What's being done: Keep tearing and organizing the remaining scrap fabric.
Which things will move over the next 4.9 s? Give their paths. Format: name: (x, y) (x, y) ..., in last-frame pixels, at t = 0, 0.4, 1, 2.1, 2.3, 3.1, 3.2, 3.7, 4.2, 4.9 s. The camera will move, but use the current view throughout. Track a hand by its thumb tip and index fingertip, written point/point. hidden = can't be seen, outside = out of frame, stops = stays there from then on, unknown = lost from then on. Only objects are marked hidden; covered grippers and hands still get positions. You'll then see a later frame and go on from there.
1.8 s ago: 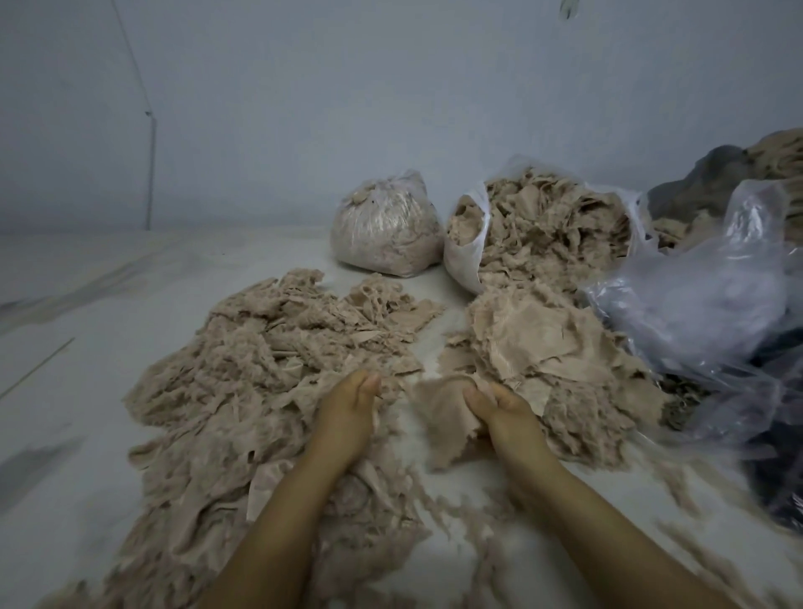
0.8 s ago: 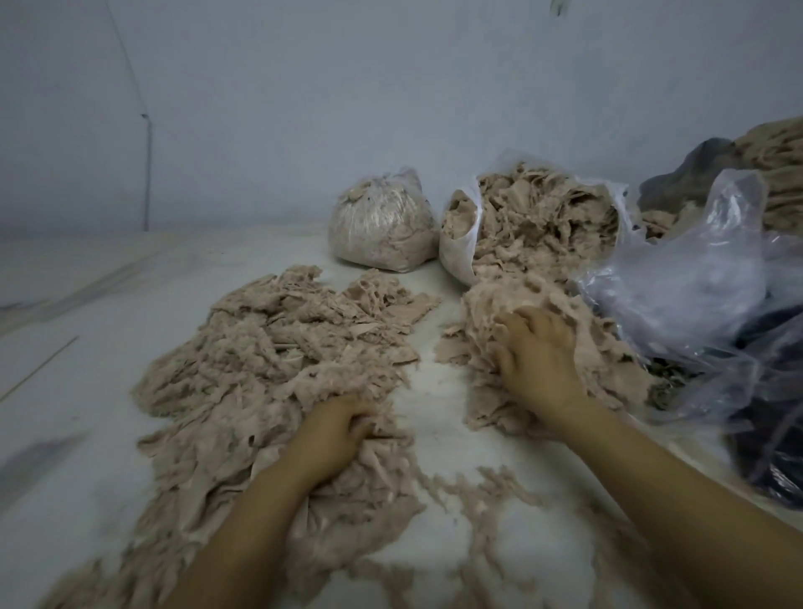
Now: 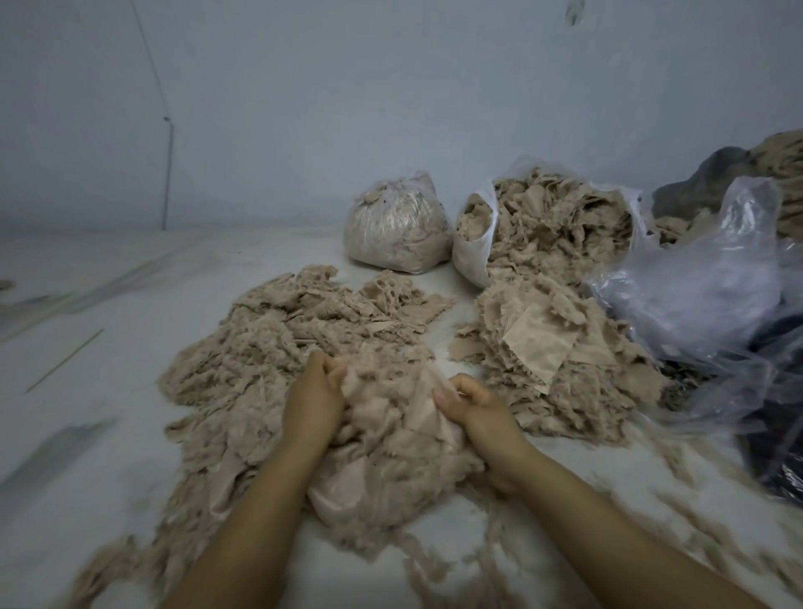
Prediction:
beige fabric scrap: (420, 412) (435, 429) (442, 425) (550, 300) (581, 315) stops
beige fabric scrap: hidden hidden hidden hidden hidden (421, 440) (415, 436) (460, 427) (458, 410) (456, 400)
left hand: (338, 363)/(338, 376) (418, 396)/(403, 427) (413, 388)/(407, 411) (436, 414)/(429, 429) (420, 475)/(427, 454) (424, 397)/(429, 414) (435, 391)/(432, 394) (428, 419)/(431, 434) (462, 411)/(453, 392) (398, 361)/(401, 388)
right hand: (430, 393)/(438, 404) (446, 391)/(461, 394) (470, 368)/(474, 384) (585, 258)/(588, 253) (516, 344)/(513, 327) (407, 468)/(417, 428) (420, 421)/(449, 425) (486, 364)/(470, 394) (467, 380)/(464, 406) (477, 410)/(467, 387)

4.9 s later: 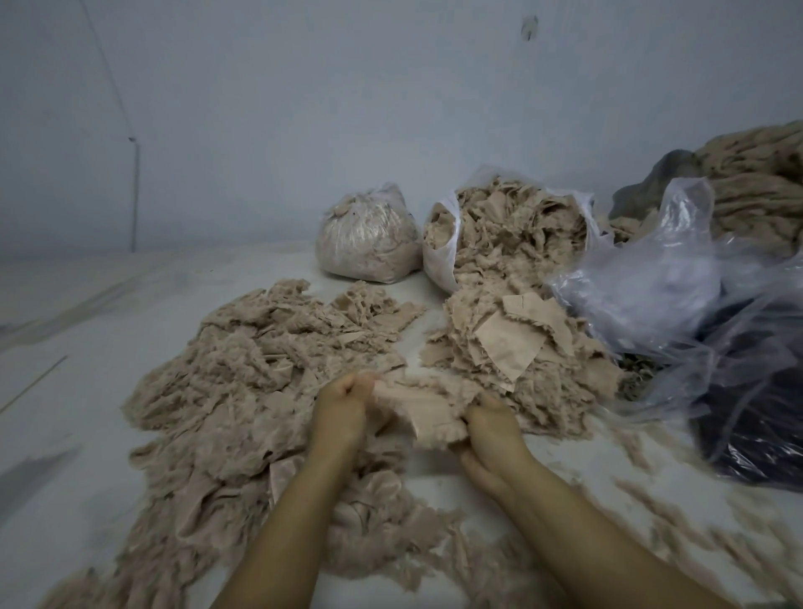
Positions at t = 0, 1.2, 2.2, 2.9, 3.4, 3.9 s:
beige fabric scrap: (424, 404) (429, 447) (412, 395) (519, 321) stops
left hand: (364, 370)/(367, 396) (408, 367)/(404, 398) (370, 350)/(381, 373) (402, 390)/(406, 367) (392, 381)/(383, 386) (385, 387)/(400, 393)
right hand: (443, 412)/(432, 391) (416, 389)/(421, 414) (426, 353)/(423, 371) (408, 409)/(414, 417) (433, 388)/(439, 407) (406, 404)/(407, 404)

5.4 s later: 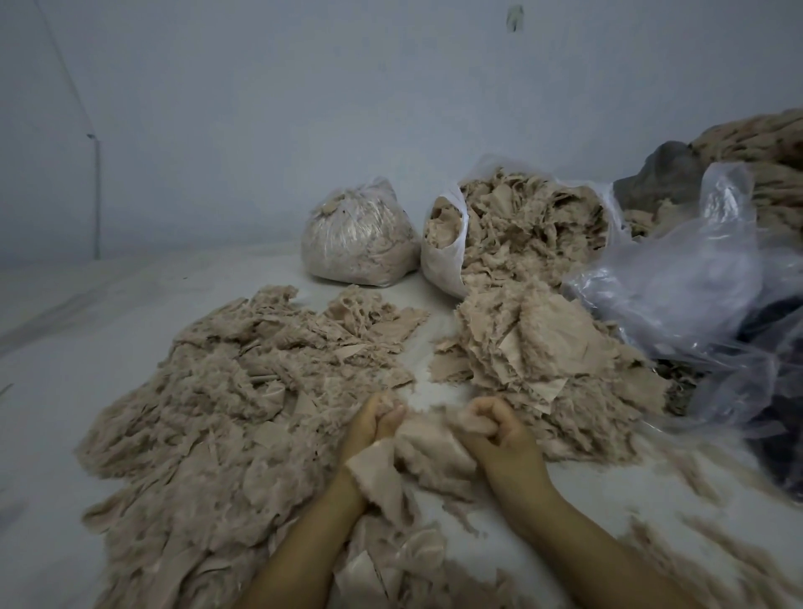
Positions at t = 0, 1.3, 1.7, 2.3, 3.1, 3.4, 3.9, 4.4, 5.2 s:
beige fabric scrap: (433, 452) (509, 334) (497, 353) stops
beige fabric scrap: hidden hidden (402, 451) (446, 470) (406, 446) (414, 468) (414, 464) (421, 426) (517, 308)
left hand: (403, 409)/(402, 420) (398, 397)/(401, 383) (396, 412)/(398, 398) (440, 427)/(433, 404) (389, 400)/(393, 415) (409, 421)/(416, 428) (412, 418)/(406, 434) (398, 399)/(402, 415) (396, 447)/(396, 436)
right hand: (445, 425)/(456, 421) (517, 303)/(517, 295) (409, 445)/(427, 453) (454, 455)/(441, 438) (474, 409)/(462, 426) (428, 418)/(427, 420) (447, 410)/(446, 418) (439, 393)/(431, 398) (408, 419)/(415, 431)

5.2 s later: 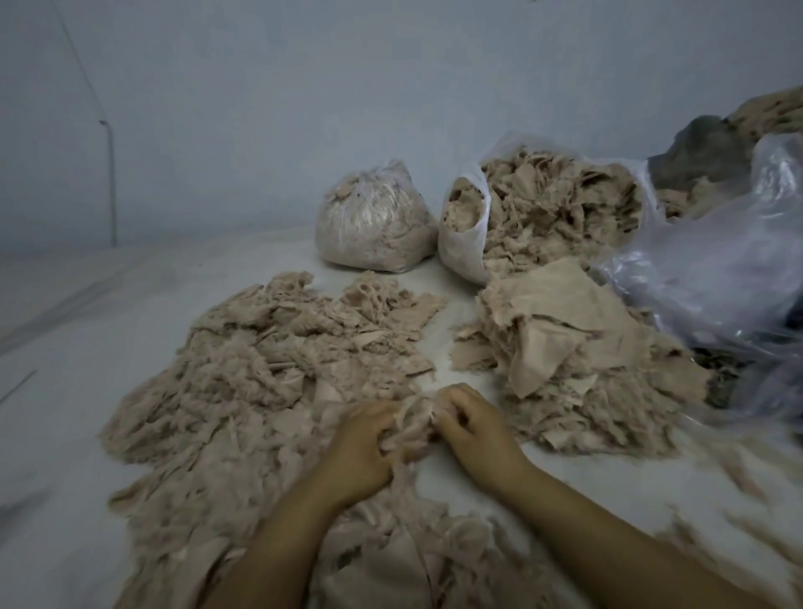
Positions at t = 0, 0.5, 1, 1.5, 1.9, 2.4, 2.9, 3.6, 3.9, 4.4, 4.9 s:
beige fabric scrap: (412, 427) (434, 424) (449, 445) (452, 458) (444, 406) (454, 410) (522, 296) (534, 304) stops
beige fabric scrap: hidden hidden hidden hidden hidden hidden (390, 434) (396, 425) (420, 451) (399, 438) (445, 420)
left hand: (418, 438)/(418, 427) (372, 380)/(388, 392) (406, 382)/(396, 376) (415, 390)/(418, 392) (425, 407)/(425, 402) (441, 427)/(443, 405) (388, 385)/(417, 391) (399, 380)/(408, 392) (423, 390)/(424, 413) (348, 372)/(364, 386) (435, 398)/(428, 419)
right hand: (431, 409)/(439, 422) (469, 368)/(459, 401) (453, 386)/(443, 407) (432, 404)/(439, 430) (450, 386)/(452, 385) (474, 376)/(461, 379) (537, 250)/(551, 239) (432, 453)/(468, 458) (405, 424)/(444, 430) (419, 395)/(434, 413) (461, 362)/(456, 368)

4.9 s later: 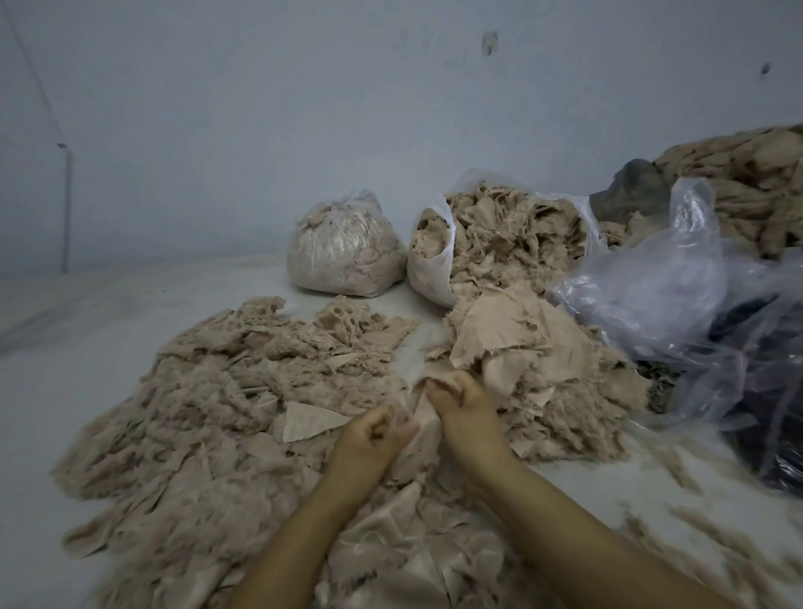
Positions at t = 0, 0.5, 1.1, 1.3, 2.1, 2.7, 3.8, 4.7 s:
beige fabric scrap: (418, 433) (428, 395) (407, 378) (451, 324) (487, 329) stops
beige fabric scrap: hidden hidden hidden hidden (417, 472) (441, 454) (437, 439) (369, 419)
left hand: (409, 414)/(402, 434) (420, 442)/(403, 467) (430, 436)/(423, 444) (402, 424)/(403, 440) (409, 418)/(410, 411) (429, 432)/(440, 426) (404, 417)/(402, 439) (355, 392)/(366, 391)
right hand: (432, 379)/(427, 384) (466, 341)/(464, 353) (428, 334)/(425, 340) (475, 281)/(476, 290) (419, 414)/(434, 422) (420, 380)/(427, 402) (435, 381)/(447, 399) (439, 469)/(446, 458)

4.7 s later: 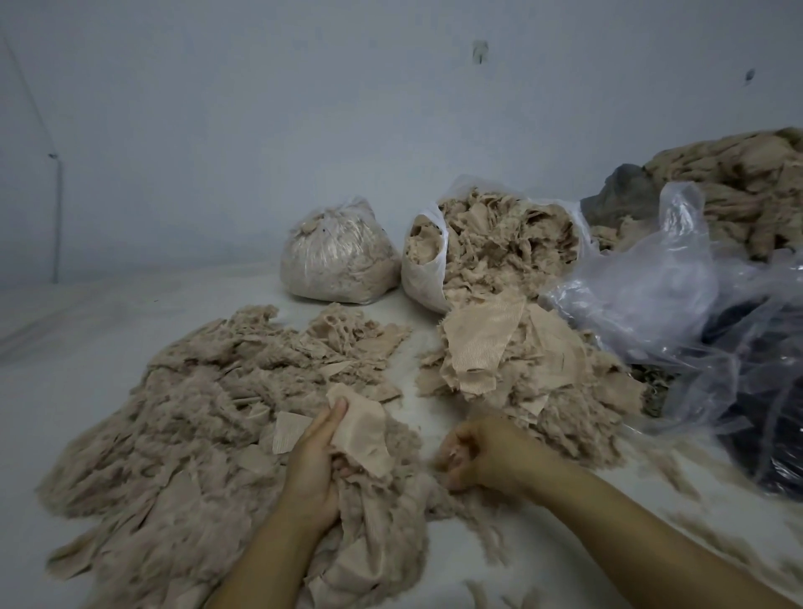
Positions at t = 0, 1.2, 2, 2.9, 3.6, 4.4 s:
beige fabric scrap: (361, 429) (502, 327) stops
frayed beige fabric piece: hidden (380, 532) (413, 499) (427, 508) (400, 521) (347, 481)
left hand: (348, 402)/(359, 400) (390, 491)/(389, 467) (395, 432)/(378, 463) (424, 472)/(430, 475) (430, 456)/(431, 477) (324, 405)/(339, 407)
right hand: (434, 478)/(441, 467) (404, 434)/(410, 411) (449, 448)/(442, 459) (433, 422)/(432, 437) (432, 435)/(441, 455) (426, 472)/(449, 514)

